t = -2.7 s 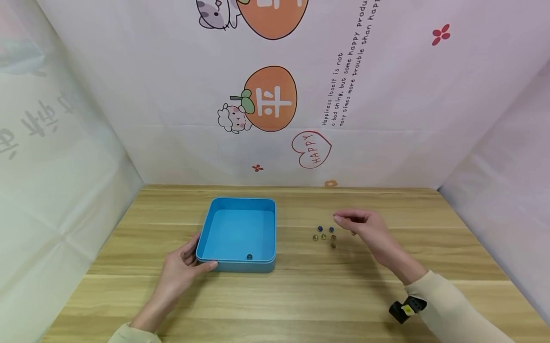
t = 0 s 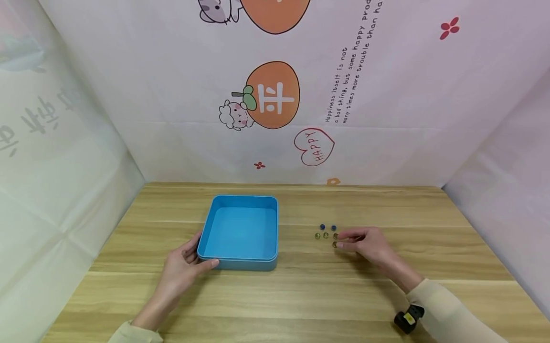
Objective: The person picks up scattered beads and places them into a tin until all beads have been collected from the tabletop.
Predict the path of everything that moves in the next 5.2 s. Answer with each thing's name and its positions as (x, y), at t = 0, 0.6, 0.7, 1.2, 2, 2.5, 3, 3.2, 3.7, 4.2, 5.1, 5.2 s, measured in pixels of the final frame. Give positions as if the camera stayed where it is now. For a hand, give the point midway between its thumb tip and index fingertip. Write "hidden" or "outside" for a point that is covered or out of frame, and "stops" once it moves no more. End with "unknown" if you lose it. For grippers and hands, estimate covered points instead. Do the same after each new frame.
amber glass bead: (335, 245) (335, 245) (335, 245) (335, 244) (336, 243) (337, 242) (339, 237) (339, 235) (338, 231) (335, 223) (328, 217) (325, 216)
right hand: (342, 242) (342, 245) (342, 245) (341, 246) (342, 246) (343, 243) (345, 239) (345, 237) (343, 231) (341, 225) (333, 217) (332, 217)

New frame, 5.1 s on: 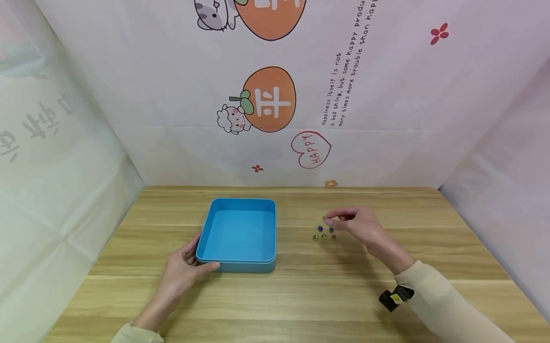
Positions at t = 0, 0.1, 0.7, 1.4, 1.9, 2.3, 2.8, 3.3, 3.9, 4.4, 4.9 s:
amber glass bead: (325, 218) (322, 217) (312, 211) (288, 204) (268, 201) (257, 201) (245, 203) (237, 209) (232, 214) stops
right hand: (330, 219) (329, 218) (319, 213) (298, 205) (279, 202) (269, 202) (256, 205) (247, 211) (242, 215) stops

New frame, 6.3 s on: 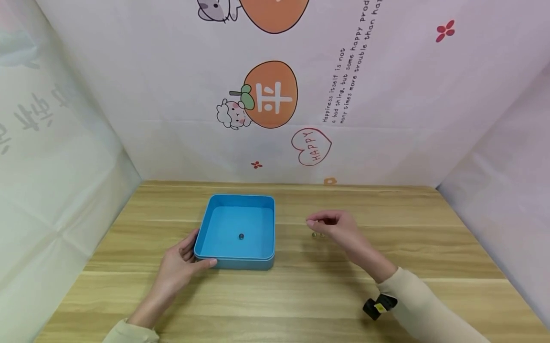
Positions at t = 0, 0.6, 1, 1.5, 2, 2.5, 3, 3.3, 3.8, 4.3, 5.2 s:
right hand: (313, 221) (330, 222) (339, 219) (343, 222) (342, 227) (339, 231) (338, 234) (338, 235) (337, 236) (338, 236) (338, 229)

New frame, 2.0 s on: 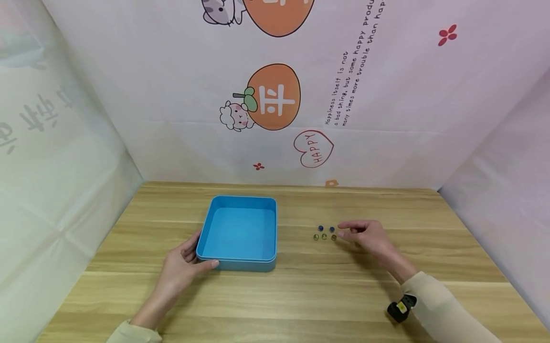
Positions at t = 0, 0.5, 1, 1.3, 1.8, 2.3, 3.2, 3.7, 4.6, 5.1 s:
amber glass bead: (334, 237) (334, 237) (334, 237) (334, 237) (333, 237) (335, 237) (334, 231) (329, 228) (317, 220) (307, 214)
right hand: (344, 229) (341, 233) (340, 236) (340, 237) (339, 238) (340, 238) (340, 231) (336, 229) (324, 220) (314, 215)

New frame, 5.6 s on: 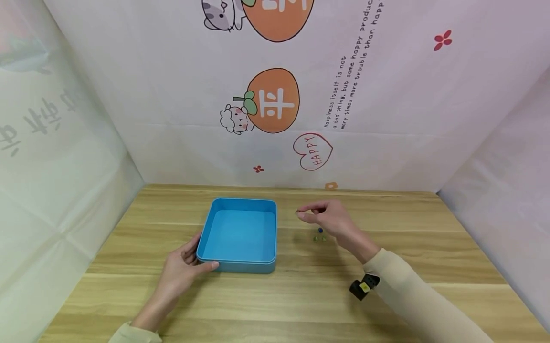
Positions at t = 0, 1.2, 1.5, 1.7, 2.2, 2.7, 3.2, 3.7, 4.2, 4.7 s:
amber glass bead: (297, 212) (267, 207) (260, 205) (254, 204) (244, 209) (238, 213) (233, 213) (236, 213) (237, 242) (237, 242)
right hand: (304, 214) (275, 209) (266, 208) (261, 207) (251, 211) (246, 214) (241, 214) (243, 214) (247, 211) (285, 211)

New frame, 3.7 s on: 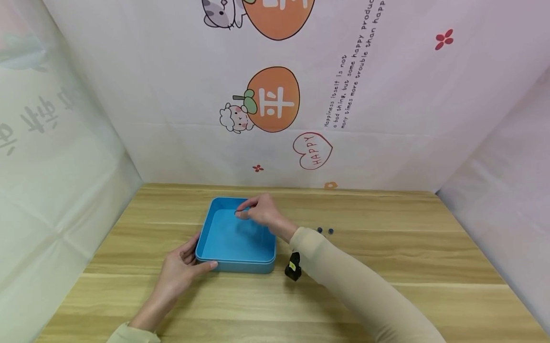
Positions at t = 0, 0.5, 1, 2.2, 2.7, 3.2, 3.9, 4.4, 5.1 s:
amber glass bead: (236, 212) (238, 242) (238, 242) (238, 242) hidden hidden hidden hidden hidden
right hand: (242, 213) (246, 210) (284, 211) (332, 224) (340, 220) (341, 219) (341, 223) stops

